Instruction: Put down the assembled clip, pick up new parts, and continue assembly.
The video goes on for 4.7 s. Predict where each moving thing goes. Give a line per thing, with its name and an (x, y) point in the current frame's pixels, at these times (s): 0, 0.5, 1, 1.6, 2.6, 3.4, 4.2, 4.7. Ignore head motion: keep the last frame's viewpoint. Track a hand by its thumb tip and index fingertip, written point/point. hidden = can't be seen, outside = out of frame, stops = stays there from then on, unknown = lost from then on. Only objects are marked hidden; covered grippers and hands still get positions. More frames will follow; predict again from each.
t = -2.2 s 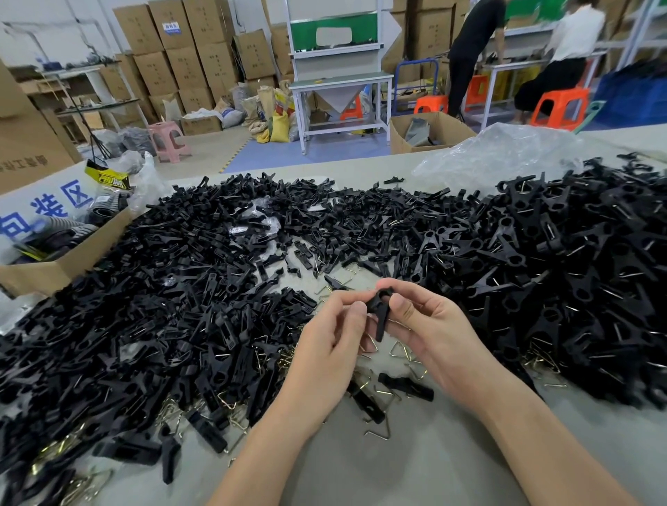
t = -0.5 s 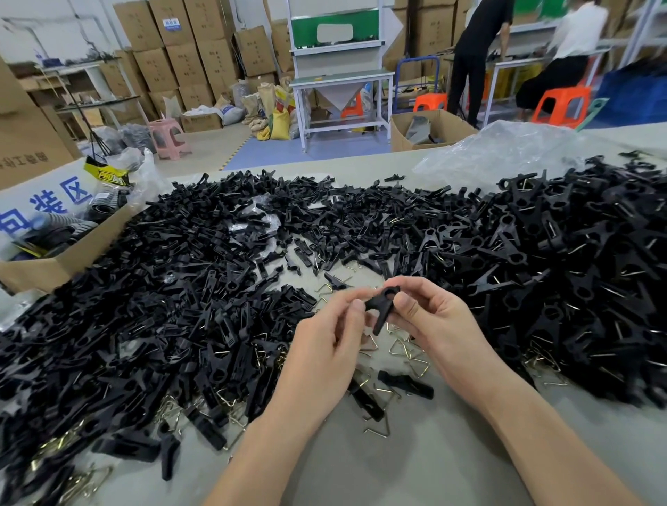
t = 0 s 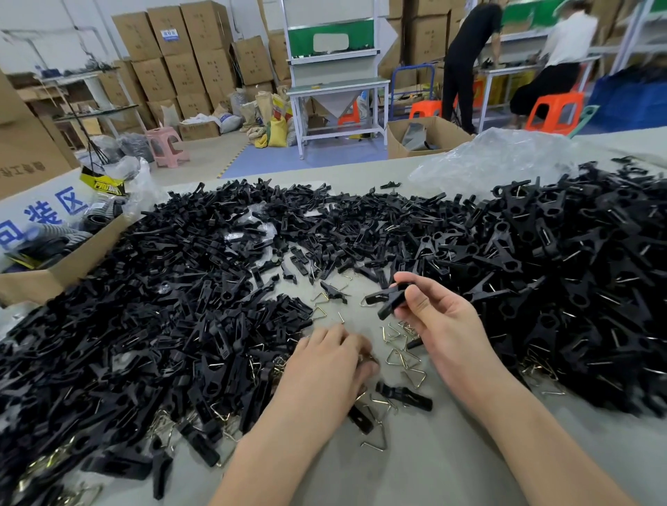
black plastic spring clip: (390, 297) (398, 292) (384, 304) (382, 302) (392, 293) (413, 278) (387, 300) (378, 301)
triangular metal wire spring: hidden hidden hidden hidden hidden (373, 301) (368, 322) (362, 317)
left hand: (377, 352)/(371, 332) (351, 321)/(357, 309) (346, 311)/(358, 301) (352, 314)/(364, 295) (341, 302)/(344, 304) (370, 296)/(370, 288) (359, 310)/(369, 321) (352, 307)/(359, 320)
right hand: (407, 290)/(392, 275) (416, 284)/(403, 268) (401, 292)/(383, 284) (399, 292)/(378, 284) (410, 288)/(396, 275) (432, 277)/(418, 263) (407, 292)/(392, 275) (397, 298)/(385, 278)

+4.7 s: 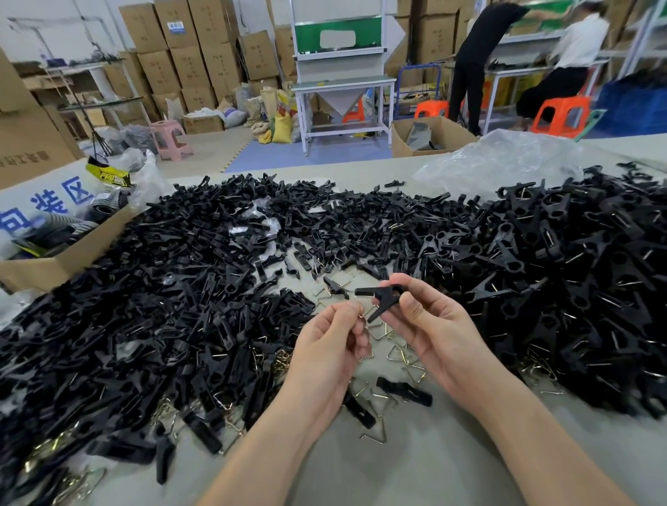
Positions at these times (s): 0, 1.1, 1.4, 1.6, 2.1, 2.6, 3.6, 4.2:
black plastic spring clip: (381, 297) (376, 303) (371, 319) (359, 336) (355, 350) (354, 345) (464, 227) hidden
left hand: (355, 303)/(363, 316) (367, 308)/(369, 326) (377, 302)/(398, 314) (353, 295)/(397, 310) (357, 307)/(399, 330) (363, 306)/(371, 360) (323, 296)/(337, 290) (324, 348)/(312, 327)
right hand: (401, 295)/(389, 275) (397, 300)/(381, 283) (382, 308)/(359, 298) (366, 324)/(347, 314) (366, 334)/(344, 325) (359, 344)/(338, 323) (485, 221)/(429, 231) (340, 369)/(337, 327)

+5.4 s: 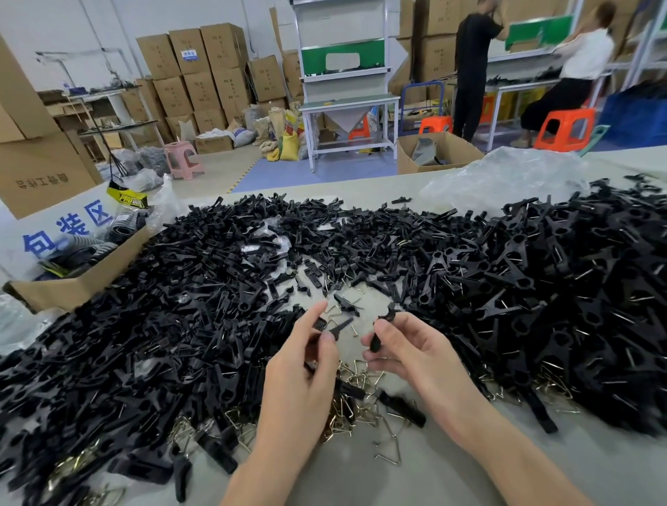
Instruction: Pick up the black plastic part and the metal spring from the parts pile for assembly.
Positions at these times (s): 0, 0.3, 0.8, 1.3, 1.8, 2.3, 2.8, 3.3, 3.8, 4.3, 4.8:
black plastic clip half: (333, 330) (347, 329) (353, 353) (352, 362) (351, 362) (358, 367) (360, 382) (405, 312) (404, 311) (386, 320) (391, 314)
black plastic clip half: (382, 328) (382, 328) (361, 334) (357, 340) (358, 344) (367, 357) (375, 383) (405, 323) (402, 322) (386, 332) (393, 325)
triangular metal wire spring: hidden hidden hidden hidden hidden hidden hidden hidden (357, 350) (345, 318) (350, 323)
left hand: (329, 332)/(334, 306) (350, 342)/(353, 323) (339, 338)/(356, 322) (340, 340)/(346, 302) (338, 339)/(347, 304) (356, 351)/(361, 327) (368, 356)/(365, 352) (372, 377)/(371, 344) (361, 344)/(364, 350) (347, 324)/(352, 313) (352, 323)/(361, 315)
right hand: (377, 322)/(369, 330) (378, 334)/(364, 316) (363, 348)/(356, 310) (361, 353)/(352, 318) (363, 358)/(352, 329) (370, 353)/(352, 334) (368, 369)/(351, 346) (416, 318)/(417, 307) (414, 320)/(415, 310) (399, 326)/(398, 318) (412, 317)/(401, 308)

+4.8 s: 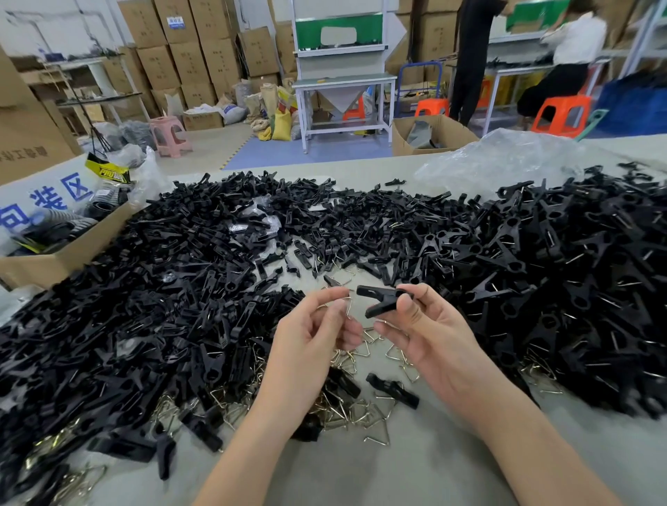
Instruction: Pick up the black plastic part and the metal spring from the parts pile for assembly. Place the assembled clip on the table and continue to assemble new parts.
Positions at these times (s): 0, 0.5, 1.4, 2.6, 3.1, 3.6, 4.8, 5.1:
black plastic clip half: (381, 294) (373, 301) (359, 311) (355, 329) (352, 339) (347, 344) hidden hidden
black plastic clip half: (384, 306) (371, 314) (362, 322) (354, 348) (355, 358) (350, 350) hidden hidden
black plastic clip half: hidden hidden hidden hidden hidden hidden (332, 338) (355, 350)
black plastic clip half: (393, 390) (393, 390) (393, 390) hidden hidden hidden (391, 370) (422, 333)
left hand: (341, 304)/(351, 295) (335, 299)/(346, 302) (344, 310)/(358, 323) (341, 291)/(380, 309) (318, 305)/(368, 342) (313, 293)/(374, 339) (337, 353)/(326, 335) (346, 360)/(354, 331)
right hand: (402, 297)/(391, 288) (379, 311)/(384, 304) (355, 337)/(376, 318) (346, 361)/(343, 342) (339, 359)/(340, 349) (348, 362)/(333, 326) (373, 371)/(368, 366) (401, 323)/(396, 329)

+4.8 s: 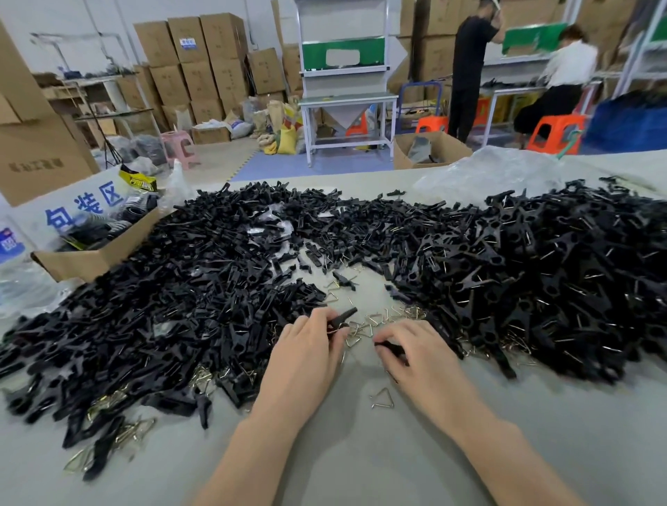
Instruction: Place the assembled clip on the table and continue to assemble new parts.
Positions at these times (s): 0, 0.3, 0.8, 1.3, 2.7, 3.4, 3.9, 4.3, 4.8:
black plastic clip half: (342, 318) (362, 325) (356, 314) (381, 307) (371, 319) (370, 319) (377, 323) (393, 306) (397, 302)
black plastic clip half: (391, 346) (417, 312) (406, 295) (405, 293) (386, 315) (386, 317) (391, 322) (392, 317) (394, 314)
left hand: (346, 329)/(336, 316) (354, 331)/(360, 311) (341, 318)/(354, 301) (381, 314)/(390, 306) (377, 301)/(378, 308) (375, 300)/(382, 313) (376, 302)/(389, 322) (335, 296)/(350, 303) (358, 335)/(353, 319)
right hand: (376, 347)/(372, 342) (399, 304)/(395, 308) (405, 304)/(396, 284) (402, 308)/(404, 276) (387, 321)/(381, 293) (389, 321)/(381, 297) (391, 322)/(387, 303) (398, 316)/(399, 304) (397, 311)/(403, 300)

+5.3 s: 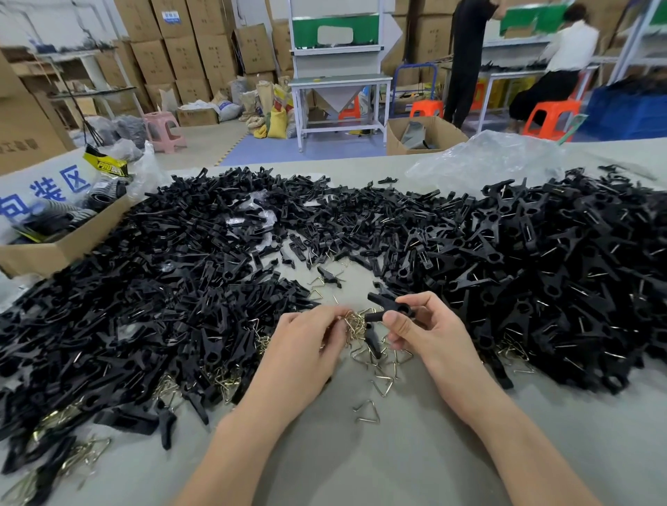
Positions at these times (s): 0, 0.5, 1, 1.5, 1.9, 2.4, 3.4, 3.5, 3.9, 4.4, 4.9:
black plastic clip half: (387, 303) (386, 303) (387, 303) (378, 309) (378, 310) (362, 324) (348, 331) (355, 332) hidden hidden hidden
black plastic clip half: (382, 315) (382, 316) (383, 316) (375, 321) (373, 322) (369, 342) (365, 356) (368, 361) hidden hidden hidden
triangular metal wire spring: hidden (336, 319) (341, 309) (356, 311) (361, 315) hidden hidden hidden hidden hidden hidden
left hand: (343, 320)/(355, 308) (339, 316)/(349, 307) (333, 307)/(342, 306) (352, 310)/(356, 319) (359, 310)/(358, 326) (381, 324)/(398, 338) (381, 322)/(373, 359) (386, 320)/(396, 344) (317, 305)/(315, 285) (281, 305)/(278, 295) (262, 289)/(265, 281)
right hand: (386, 315)/(392, 302) (386, 318)/(391, 301) (387, 320)/(392, 301) (374, 332)/(388, 315) (373, 335)/(386, 317) (367, 348)/(363, 325) (356, 364)/(346, 325) (353, 366)/(347, 326) (436, 215)/(422, 223) (340, 337)/(340, 319) (322, 335)/(320, 324)

